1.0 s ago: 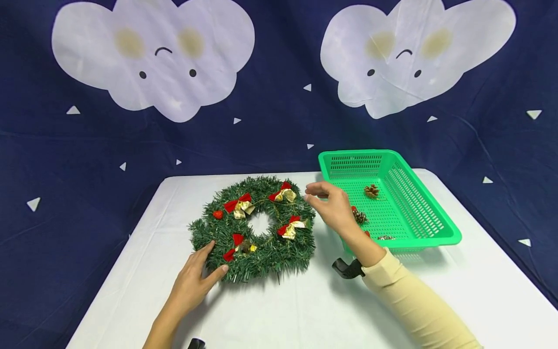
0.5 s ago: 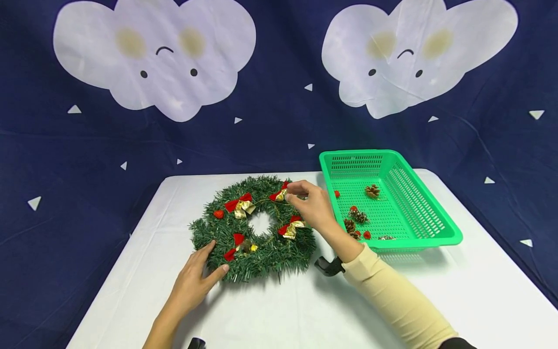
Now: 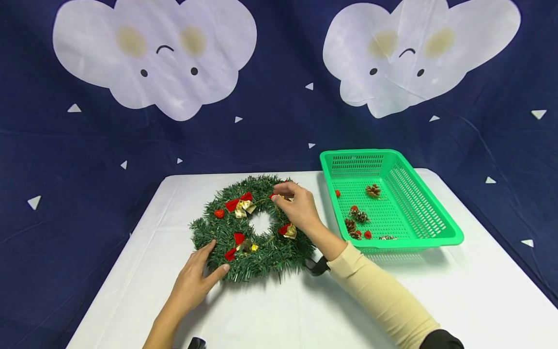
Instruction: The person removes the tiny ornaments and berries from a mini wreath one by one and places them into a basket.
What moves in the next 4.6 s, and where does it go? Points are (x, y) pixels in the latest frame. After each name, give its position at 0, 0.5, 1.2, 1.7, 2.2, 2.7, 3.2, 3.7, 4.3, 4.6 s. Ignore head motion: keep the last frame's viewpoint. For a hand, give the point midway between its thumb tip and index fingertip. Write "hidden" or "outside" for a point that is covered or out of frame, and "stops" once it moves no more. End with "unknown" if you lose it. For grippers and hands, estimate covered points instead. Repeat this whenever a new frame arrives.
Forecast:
right hand: (273, 193) (255, 198) (232, 199) (219, 200) (216, 203) (215, 207) (217, 208) stops

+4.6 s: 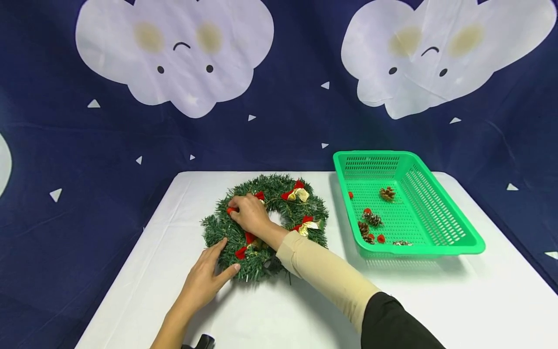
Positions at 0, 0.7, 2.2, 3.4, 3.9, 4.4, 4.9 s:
small red ball ornament: (230, 210) (232, 206) (293, 193) (355, 195) (370, 196) (377, 202) (379, 209)
right hand: (230, 209) (231, 205) (294, 192) (358, 193) (373, 194) (380, 201) (381, 206)

